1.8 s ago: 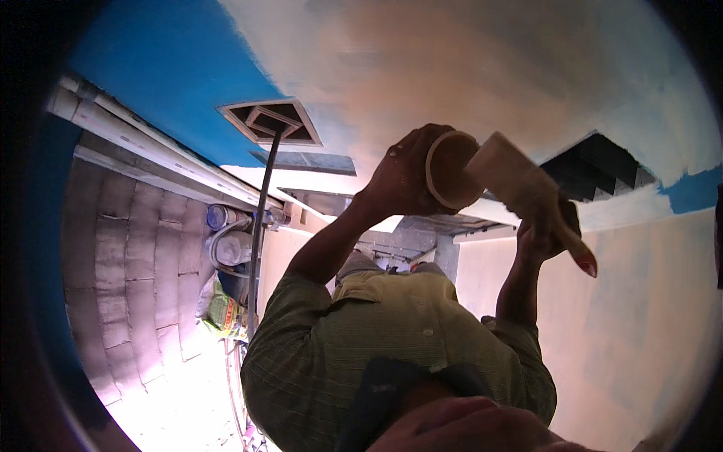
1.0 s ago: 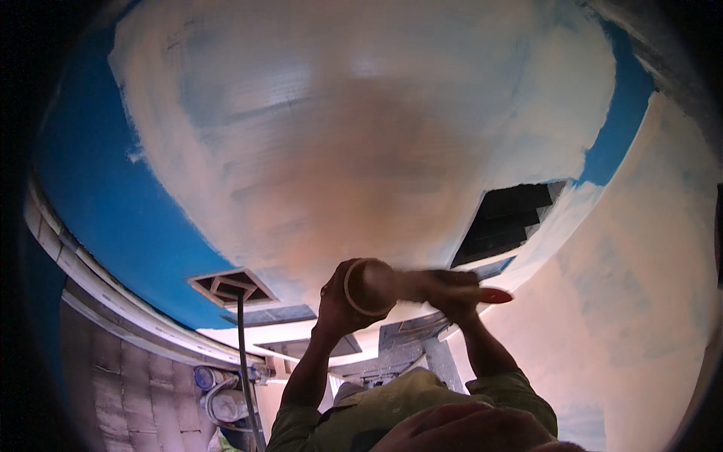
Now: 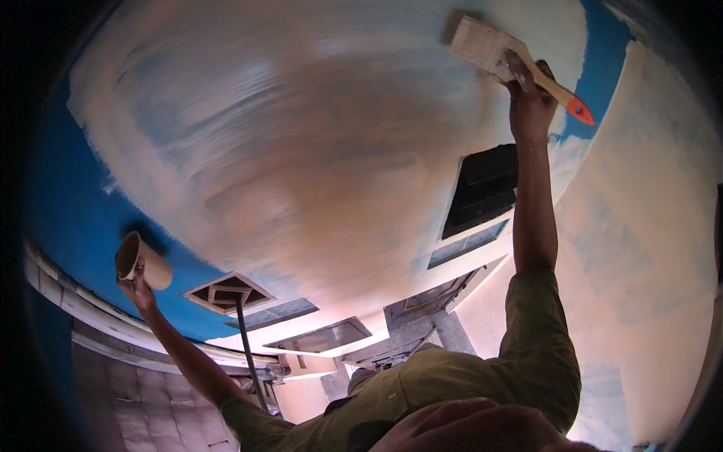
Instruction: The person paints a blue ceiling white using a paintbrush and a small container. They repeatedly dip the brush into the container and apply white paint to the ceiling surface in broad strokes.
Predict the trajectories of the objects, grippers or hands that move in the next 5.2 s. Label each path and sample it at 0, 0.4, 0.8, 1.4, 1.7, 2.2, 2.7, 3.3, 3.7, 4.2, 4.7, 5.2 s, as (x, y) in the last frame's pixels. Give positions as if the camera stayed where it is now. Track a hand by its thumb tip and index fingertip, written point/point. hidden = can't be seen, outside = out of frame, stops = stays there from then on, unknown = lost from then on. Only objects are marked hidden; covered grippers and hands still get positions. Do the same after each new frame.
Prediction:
paintbrush with red-tipped handle: (520, 64) (593, 93) (490, 62) (571, 94) (494, 72) (597, 92) (515, 23) (550, 19) (559, 24) outside (597, 15) (609, 39)
left hand: (138, 262)/(126, 253) (134, 265)/(122, 261) (126, 270)/(116, 261) (129, 265)/(119, 258) (126, 267)/(117, 260) (131, 268)/(121, 262) (128, 267)/(119, 260) (131, 269)/(123, 261) (131, 270)/(122, 261) (130, 273)/(121, 265) (133, 269)/(125, 259) (128, 267)/(120, 258)
right hand: (517, 70)/(520, 65) (590, 91)/(590, 88) (491, 62)/(494, 53) (558, 88)/(562, 92) (475, 64)/(481, 63) (588, 79)/(591, 84) (508, 23)/(507, 16) (530, 13)/(538, 13) (549, 22)/(549, 13) outside (577, 5)/(586, 7) (591, 14)/(594, 11)

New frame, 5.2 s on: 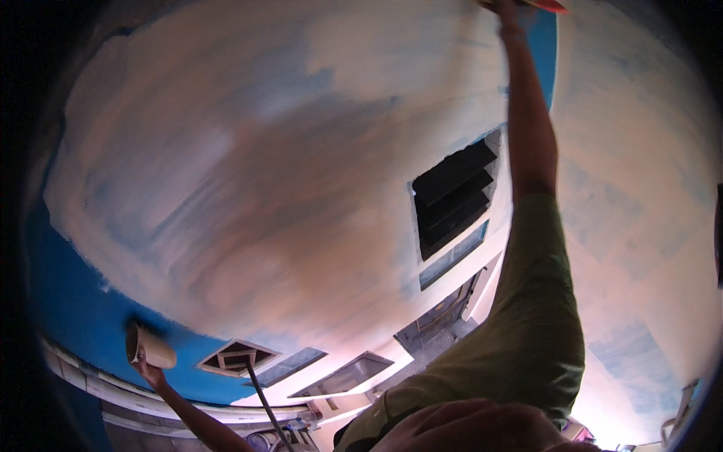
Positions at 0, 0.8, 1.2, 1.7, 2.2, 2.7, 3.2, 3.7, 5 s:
small paint container: (150, 346) (148, 354) (150, 341) (146, 361) (150, 347) (141, 362) (146, 349) stops
paintbrush with red-tipped handle: (522, 3) (355, 63) (531, 69) (404, 99) (549, 106) (438, 125) (451, 135) (530, 117) (503, 143)
left hand: (140, 351)/(132, 344) (136, 356)/(129, 343) (138, 352)/(132, 339) (138, 367)/(129, 357) (136, 358)/(132, 348) (128, 363)/(123, 351) (132, 359)/(127, 348) stops
right hand: outside (338, 70)/(345, 54) (512, 72)/(517, 67) (392, 110)/(393, 99) (529, 96)/(534, 101) (434, 133)/(430, 127) (436, 140)/(437, 133) (516, 109)/(522, 115) (491, 146)/(492, 146)

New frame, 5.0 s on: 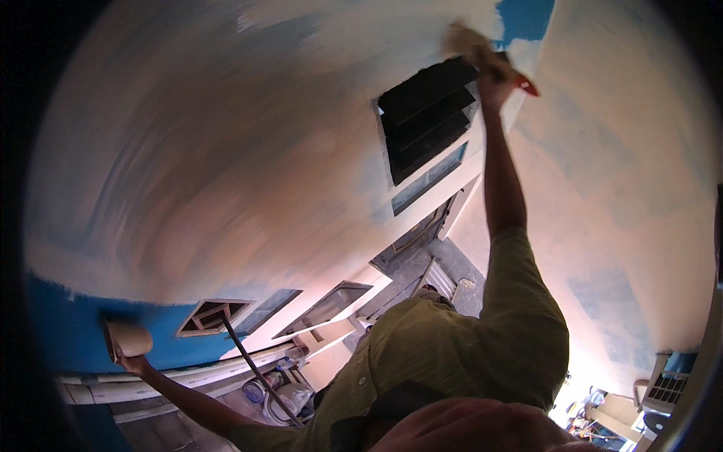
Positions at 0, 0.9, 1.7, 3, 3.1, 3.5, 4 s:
paintbrush with red-tipped handle: (489, 59) (504, 59) (524, 62) (472, 88) (478, 78) (516, 64) (517, 60)
right hand: (474, 61)/(475, 61) (491, 53)/(495, 58) (515, 57)/(517, 62) (461, 86)/(465, 86) (468, 79)/(473, 79) (510, 61)/(514, 64) (512, 55)/(515, 61)

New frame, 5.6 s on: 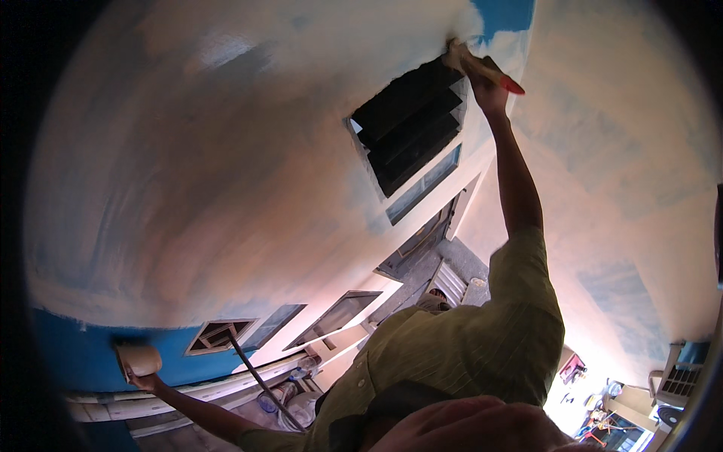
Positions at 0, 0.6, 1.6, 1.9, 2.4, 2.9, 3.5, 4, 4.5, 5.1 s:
small paint container: (139, 360) (138, 358) (137, 357) (136, 363) (142, 357) (143, 353) stops
paintbrush with red-tipped handle: (482, 68) (506, 60) (470, 83) (432, 92) (326, 144) (447, 37) (292, 72) outside outside (189, 48)
left hand: (127, 368)/(121, 359) (126, 365)/(120, 353) (129, 369)/(123, 359) (128, 373)/(122, 362) (133, 368)/(127, 360) (136, 368)/(128, 359) stops
right hand: (477, 64)/(481, 61) (493, 59)/(497, 58) (462, 78)/(467, 75) (418, 93)/(422, 82) (312, 152)/(318, 136) (432, 41)/(430, 38) (282, 74)/(291, 62) outside (325, 1)/outside (174, 49)/(187, 39)

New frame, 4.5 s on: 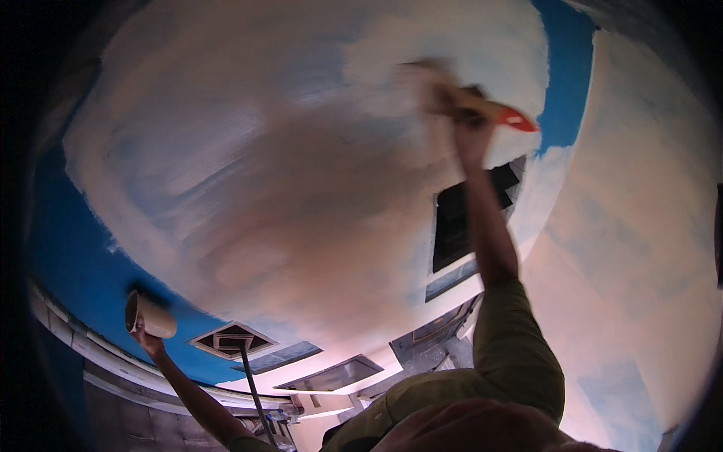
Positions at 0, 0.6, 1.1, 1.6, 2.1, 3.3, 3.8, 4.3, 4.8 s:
paintbrush with red-tipped handle: (469, 102) (389, 94) (521, 48) (565, 61) (388, 74) (579, 31) outside outside (437, 149)
right hand: (460, 104)/(463, 98) (380, 88)/(388, 87) (504, 47)/(514, 43) (553, 56)/(562, 58) (373, 74)/(381, 71) (560, 19)/(571, 23) outside outside (443, 150)/(447, 141)

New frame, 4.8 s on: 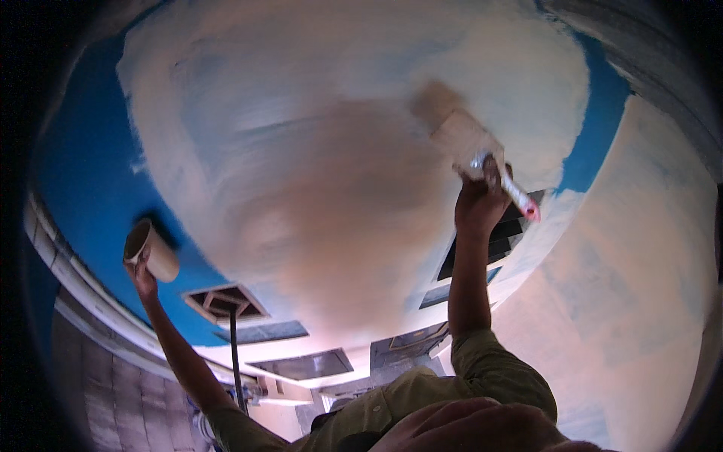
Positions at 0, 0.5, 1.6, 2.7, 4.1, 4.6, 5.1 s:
small paint container: (151, 251) (155, 250) hidden hidden (342, 267) (350, 266) (359, 263)
paintbrush with red-tipped handle: (486, 162) (454, 238) (399, 287) (401, 263) (403, 272) (420, 257) (422, 266)
right hand: (491, 164)/(495, 157) (458, 238)/(462, 224) (400, 296)/(394, 272) (395, 269)/(396, 238) (394, 265)/(400, 256) (396, 268)/(404, 260) (406, 261)/(412, 251)

